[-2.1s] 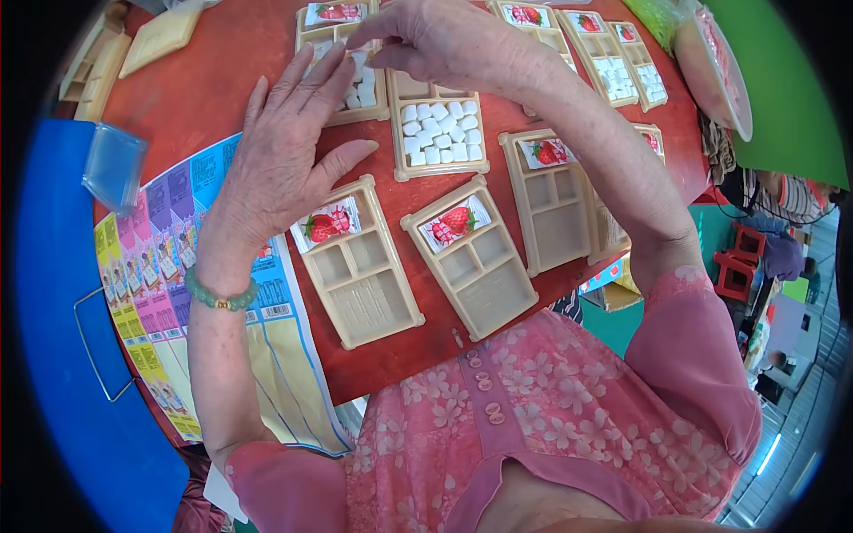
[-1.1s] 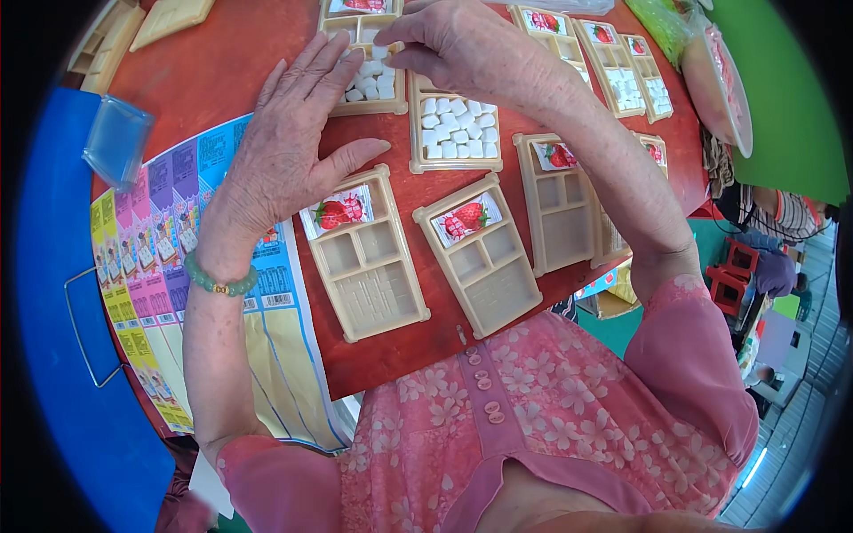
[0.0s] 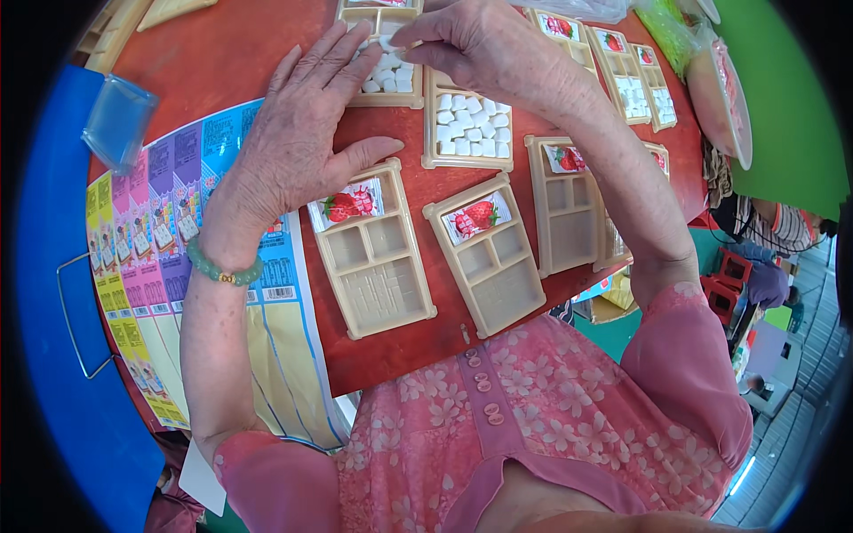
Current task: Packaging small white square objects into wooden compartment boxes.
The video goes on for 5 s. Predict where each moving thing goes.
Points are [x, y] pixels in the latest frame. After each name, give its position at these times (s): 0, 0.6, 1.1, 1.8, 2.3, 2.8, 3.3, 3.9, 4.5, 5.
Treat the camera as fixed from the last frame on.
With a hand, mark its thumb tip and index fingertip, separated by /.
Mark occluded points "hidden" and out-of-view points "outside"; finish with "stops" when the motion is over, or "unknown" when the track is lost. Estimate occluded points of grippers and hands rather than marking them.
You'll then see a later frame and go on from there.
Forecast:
small bunch of white cubes: hidden hidden hidden hidden hidden hidden hidden [464, 68] [330, 246] [356, 290]
right hand: [418, 55]/[413, 45] [432, 59]/[433, 56] [434, 55]/[421, 44] [441, 47]/[428, 35] [426, 59]/[427, 47] [418, 54]/[404, 46] [420, 65]/[403, 55] [415, 50]/[414, 48] [336, 232]/[330, 214] [360, 309]/[334, 292]

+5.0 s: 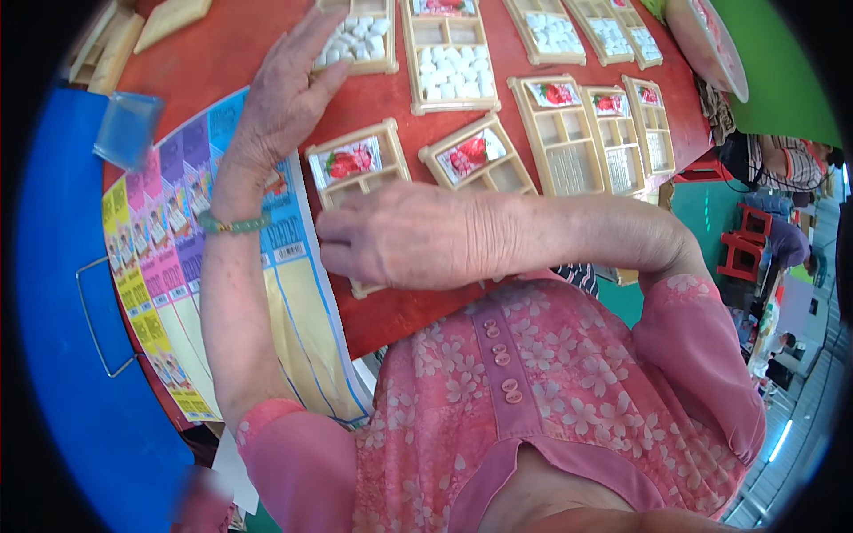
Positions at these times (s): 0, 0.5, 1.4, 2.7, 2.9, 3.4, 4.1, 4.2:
small bunch of white cubes: [342, 219] [371, 258] stops
left hand: [337, 62]/[337, 10] [340, 78]/[341, 17] [369, 101]/[360, 33] [373, 102]/[358, 34] [378, 107]/[352, 26] [377, 108]/[340, 19] [369, 119]/[325, 11] [368, 118]/[327, 11]
right hand: [364, 265]/[337, 249] [384, 75]/[367, 61] [391, 57]/[379, 53] [413, 84]/[382, 60] [392, 78]/[378, 37] [375, 113]/[361, 24] [355, 148]/[332, 46] [355, 150]/[330, 48]

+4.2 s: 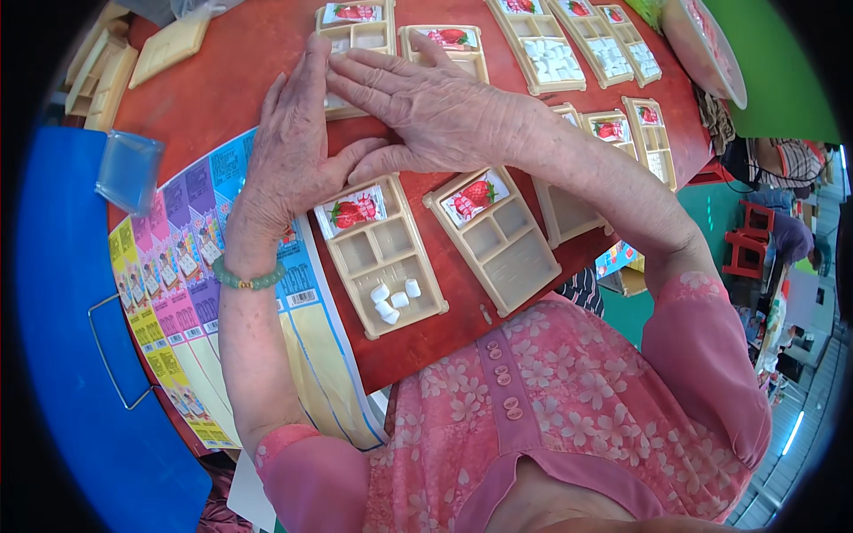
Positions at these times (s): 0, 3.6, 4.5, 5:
beige compartment box with strawberry packet: [380, 253] [380, 253] [396, 195] [400, 190]
handful of white cubes: hidden hidden [445, 190] [432, 162]
left hand: [372, 141]/[322, 35] [387, 301]/[377, 231] [418, 257]/[400, 229] [445, 243]/[393, 197]

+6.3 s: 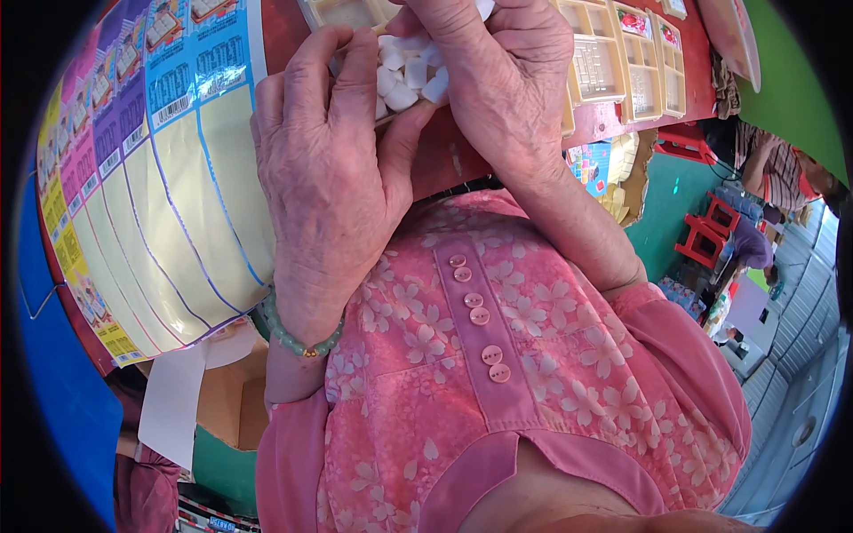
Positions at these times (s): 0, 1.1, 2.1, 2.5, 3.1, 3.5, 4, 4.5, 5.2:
beige compartment box with strawberry packet: [380, 33] [377, 30] [356, 37] [354, 38] [362, 28] [362, 29] [361, 32] [367, 32] [372, 37]
handful of white cubes: [446, 27] [494, 15] [480, 44] [457, 37] [407, 76] [410, 70] [413, 61] [387, 31] [394, 28]
left hand: [400, 109]/[378, 28] [380, 106]/[364, 54] [348, 113]/[335, 62] [338, 114]/[306, 51] [366, 110]/[342, 48] [370, 107]/[338, 60] [383, 111]/[340, 52] [385, 116]/[350, 61] [387, 115]/[352, 68]
right hand: outside outside outside [399, 60]/[382, 50] [387, 99]/[361, 67] [403, 97]/[366, 70] [396, 82]/[386, 62] [370, 58]/[352, 36] [387, 53]/[375, 36]

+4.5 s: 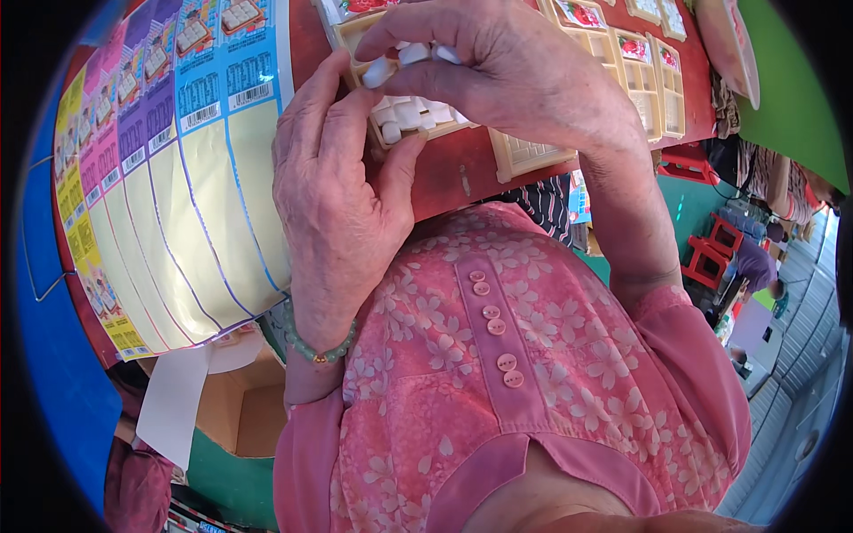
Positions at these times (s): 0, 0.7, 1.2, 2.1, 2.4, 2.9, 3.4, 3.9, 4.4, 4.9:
handful of white cubes: [416, 57] [422, 55] [433, 53] [437, 27] [428, 30] [418, 25] [562, 55] [534, 57] [536, 62] [538, 67]
left hand: [407, 136]/[378, 83] [409, 135]/[380, 89] [408, 141]/[380, 92] [400, 141]/[375, 94] [385, 137]/[359, 90] [406, 99]/[391, 15] [445, 161]/[418, 56] [432, 157]/[407, 65] [430, 153]/[411, 56] [440, 154]/[428, 48]
right hand: [400, 82]/[383, 60] [415, 78]/[404, 61] [421, 71]/[415, 59] [401, 51]/[396, 46] [352, 62]/[356, 76] outside [552, 3]/[512, 0] [491, 47]/[465, 53] [434, 111]/[422, 84] [497, 53]/[476, 47]

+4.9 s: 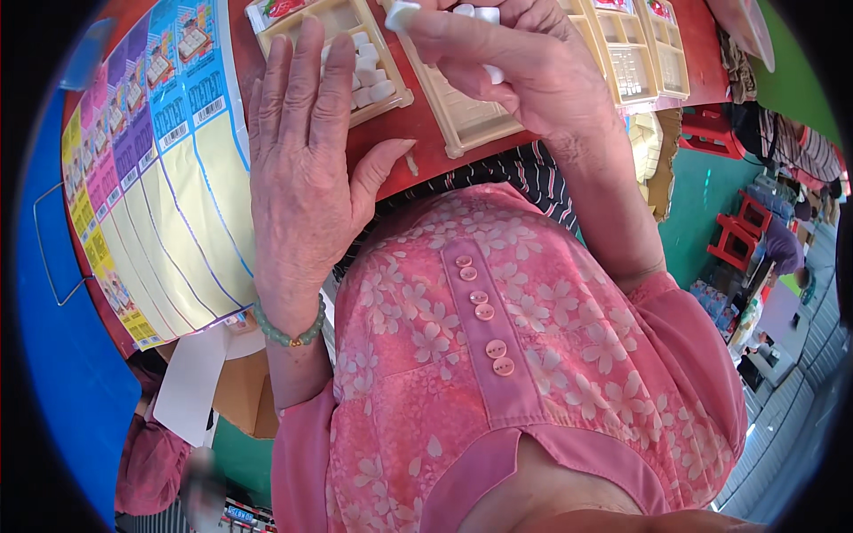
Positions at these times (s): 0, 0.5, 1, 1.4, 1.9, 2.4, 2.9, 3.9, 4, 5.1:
handful of white cubes: [476, 27] [505, 29] [502, 28] [505, 38] [499, 46] [453, 37] [412, 84] [442, 63] [460, 47] hidden
left hand: [402, 136]/[354, 33] [395, 142]/[360, 52] [392, 142]/[369, 61] [394, 141]/[336, 37] [388, 144]/[335, 43] [355, 144]/[257, 55] [358, 148]/[304, 71] [384, 141]/[336, 54] [383, 141]/[338, 55] [384, 145]/[322, 52]
right hand: [423, 21]/[400, 20] [475, 22]/[473, 8] [480, 25]/outside outside [475, 10]/[448, 21] [394, 46]/[391, 55] [368, 94]/[358, 81] [392, 70]/[385, 49] [403, 57]/[401, 40] [408, 129]/[400, 78]

